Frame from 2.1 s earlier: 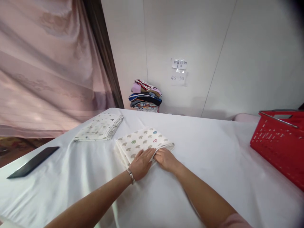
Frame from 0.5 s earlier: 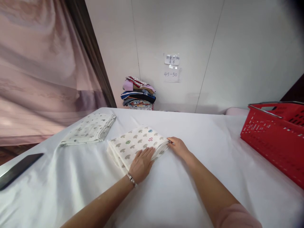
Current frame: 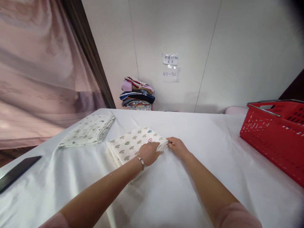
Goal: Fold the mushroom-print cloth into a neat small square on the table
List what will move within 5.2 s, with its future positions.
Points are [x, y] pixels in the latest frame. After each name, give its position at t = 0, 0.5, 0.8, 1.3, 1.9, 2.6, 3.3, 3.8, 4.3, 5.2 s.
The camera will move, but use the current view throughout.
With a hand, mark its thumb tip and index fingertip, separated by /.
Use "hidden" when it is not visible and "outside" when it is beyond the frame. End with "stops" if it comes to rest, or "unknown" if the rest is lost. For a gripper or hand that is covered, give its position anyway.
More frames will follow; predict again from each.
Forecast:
white mushroom-print cloth: [136, 144] [136, 144] [136, 145] [136, 146] [136, 147] [140, 150] [138, 152] stops
left hand: [160, 152]/[160, 146] [161, 142]/[161, 142] [162, 142]/[162, 142] [161, 141]/[161, 142] [161, 142]/[160, 140] [117, 142]/[115, 139] [117, 141]/[116, 144] [114, 143]/[114, 143] [111, 151]/[113, 142] [110, 149]/[115, 143]
right hand: [169, 144]/[165, 141] [169, 144]/[168, 144] [168, 144]/[164, 143] [166, 144]/[163, 144] [168, 144]/[164, 145] [166, 146]/[164, 142] [160, 148]/[158, 146] [131, 173]/[130, 172] [127, 181]/[126, 175] [127, 185]/[121, 175]

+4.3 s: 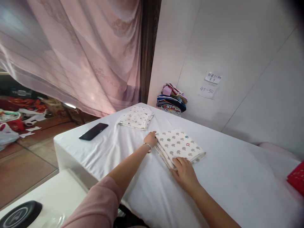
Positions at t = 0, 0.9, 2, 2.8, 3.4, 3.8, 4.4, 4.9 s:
white mushroom-print cloth: [178, 147] [178, 147] [186, 159] [182, 161] [183, 155] [174, 139] [178, 137] [177, 138]
left hand: [155, 139]/[156, 132] [154, 137]/[157, 134] [175, 174]/[177, 162] [172, 152]/[170, 142] [174, 132]/[170, 126] [168, 129]/[165, 123] [167, 147]/[169, 144] [168, 148]/[170, 148]
right hand: [173, 168]/[172, 162] [172, 171]/[169, 160] [186, 190]/[186, 171] [188, 151]/[192, 146] [194, 148]/[198, 144] [176, 146]/[177, 140] [181, 152]/[178, 149] [181, 153]/[178, 153]

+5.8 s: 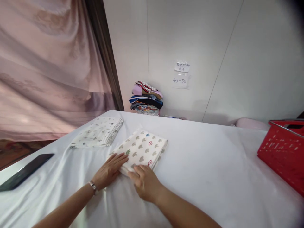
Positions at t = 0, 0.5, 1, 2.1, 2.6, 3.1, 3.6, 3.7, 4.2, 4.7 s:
white mushroom-print cloth: [141, 149] [139, 151] [134, 152] stops
left hand: [117, 167]/[129, 158] [130, 176]/[143, 165] [108, 172]/[121, 162] [142, 163]/[144, 153] [157, 154]/[161, 150] [158, 152]/[159, 153] [158, 153]/[159, 153] [158, 153]/[160, 153] [157, 152]/[160, 148] [157, 150]/[160, 146]
right hand: [134, 182]/[130, 174] [162, 150]/[159, 147] [169, 150]/[168, 143] [165, 156]/[160, 152] [165, 154]/[160, 154] [165, 155]/[160, 153] [163, 157]/[162, 154] [162, 157]/[161, 154] [163, 154]/[162, 154] [161, 155]/[159, 153]

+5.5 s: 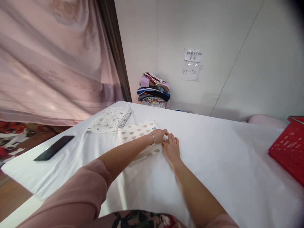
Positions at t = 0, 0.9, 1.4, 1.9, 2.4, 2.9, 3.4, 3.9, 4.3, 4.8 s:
left hand: [163, 140]/[166, 135] [160, 138]/[162, 133] [161, 138]/[163, 133] [162, 138]/[164, 133] [163, 142]/[166, 142] [166, 142]/[167, 143] [165, 142]/[166, 143] [161, 135]/[163, 133] [154, 138]/[154, 132] [154, 138]/[153, 132]

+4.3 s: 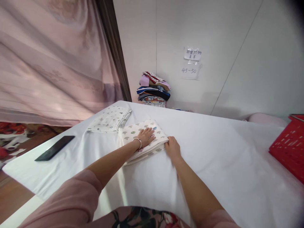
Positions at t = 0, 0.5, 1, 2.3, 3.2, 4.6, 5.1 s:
white mushroom-print cloth: [142, 138] [142, 139] [142, 140] [143, 141] [156, 146] stops
left hand: [154, 137]/[154, 131] [154, 137]/[154, 131] [154, 142]/[155, 136] [127, 163]/[138, 150] [144, 168]/[143, 161] [139, 149]/[144, 147] [140, 158]/[152, 151]
right hand: [168, 142]/[166, 141] [170, 144]/[168, 137] [170, 145]/[166, 139] [169, 147]/[163, 144] [184, 142]/[179, 140] [159, 171]/[158, 168] [159, 170]/[156, 167]

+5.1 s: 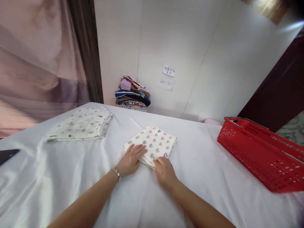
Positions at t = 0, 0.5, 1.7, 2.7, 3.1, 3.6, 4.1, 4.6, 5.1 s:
left hand: [135, 160]/[148, 151] [135, 158]/[147, 151] [143, 160]/[155, 153] [141, 159]/[147, 151] [149, 158]/[150, 153] [153, 160]/[157, 151] [154, 149]/[152, 150] [154, 149]/[151, 150] [157, 150]/[154, 149]
right hand: [157, 166]/[153, 164] [160, 170]/[154, 165] [160, 172]/[152, 164] [175, 146]/[174, 141] [174, 145]/[171, 140] [174, 146]/[174, 141] [174, 150]/[171, 147] [170, 152]/[165, 150] [166, 150]/[163, 149]

